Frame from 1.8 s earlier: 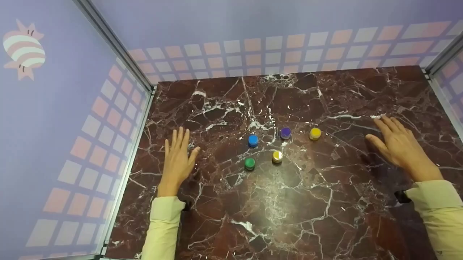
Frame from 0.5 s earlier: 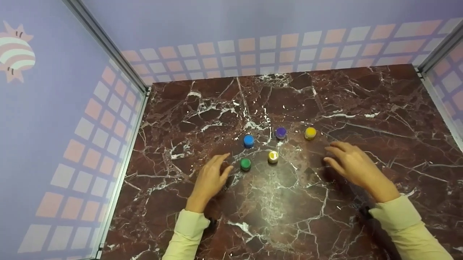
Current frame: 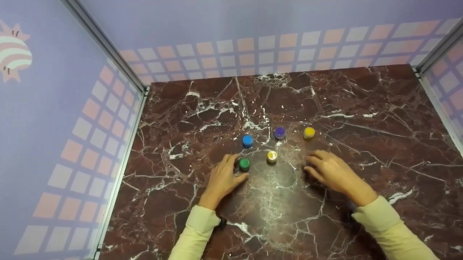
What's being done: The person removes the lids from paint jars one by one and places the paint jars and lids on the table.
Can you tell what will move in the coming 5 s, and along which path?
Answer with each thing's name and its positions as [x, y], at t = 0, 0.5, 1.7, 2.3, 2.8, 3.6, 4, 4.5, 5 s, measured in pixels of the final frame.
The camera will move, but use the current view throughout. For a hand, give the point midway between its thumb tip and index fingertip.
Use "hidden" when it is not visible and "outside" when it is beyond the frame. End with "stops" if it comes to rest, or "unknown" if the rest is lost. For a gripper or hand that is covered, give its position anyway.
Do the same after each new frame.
paint jar with green lid: [245, 165] [244, 164] [249, 169] [259, 174] [266, 171] [276, 169] stops
left hand: [241, 161] [245, 161] [248, 167] [259, 171] [267, 169] [277, 167] stops
right hand: [303, 160] [290, 167] [274, 177] [270, 175] [270, 168] [270, 165] [271, 167] [275, 167] [275, 167]

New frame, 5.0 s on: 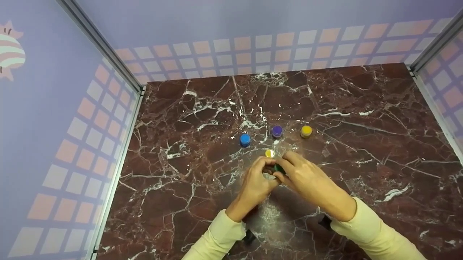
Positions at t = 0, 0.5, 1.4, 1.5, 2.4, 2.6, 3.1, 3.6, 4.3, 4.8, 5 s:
right hand: [273, 165] [275, 167] [274, 153] [273, 155] [274, 162] [274, 163] [273, 163] [272, 164] [275, 170] [271, 163] [275, 155]

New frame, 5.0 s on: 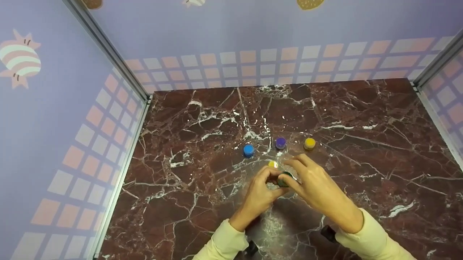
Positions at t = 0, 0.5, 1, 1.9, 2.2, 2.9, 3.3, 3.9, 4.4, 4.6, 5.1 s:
right hand: [279, 167] [277, 174] [279, 176] [279, 176] [277, 175] [279, 182] [280, 185] [278, 174] [279, 171] [278, 174] [279, 176]

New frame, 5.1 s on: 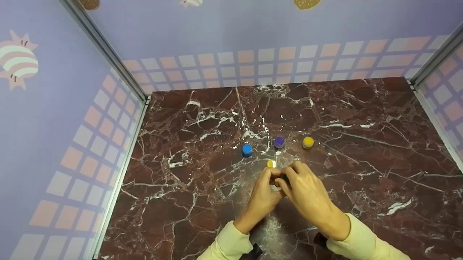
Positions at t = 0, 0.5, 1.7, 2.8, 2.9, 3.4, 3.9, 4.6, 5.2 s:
right hand: [277, 175] [279, 176] [277, 180] [274, 178] [275, 174] [279, 164] [278, 169] [279, 173] [278, 173]

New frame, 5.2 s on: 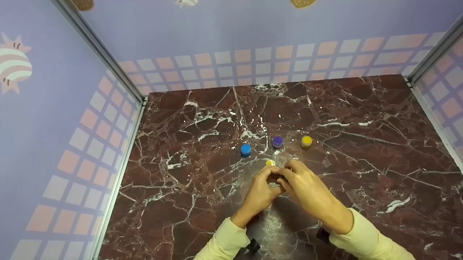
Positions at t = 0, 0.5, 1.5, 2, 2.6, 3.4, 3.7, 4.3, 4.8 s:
right hand: [277, 173] [275, 174] [275, 184] [273, 185] [276, 166] [273, 167] [273, 172] stops

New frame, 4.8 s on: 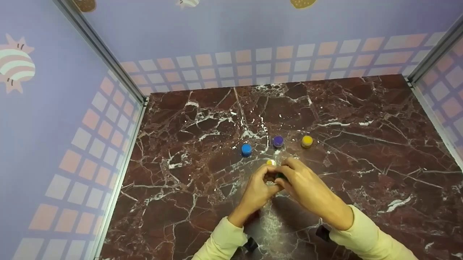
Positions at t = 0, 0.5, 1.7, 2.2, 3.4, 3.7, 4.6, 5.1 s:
left hand: [281, 175] [281, 177] [282, 180] [280, 176] [278, 173] [275, 173] [276, 174] [272, 172]
right hand: [274, 173] [273, 175] [276, 183] [273, 172] [271, 170] [269, 169] [269, 176] [266, 171]

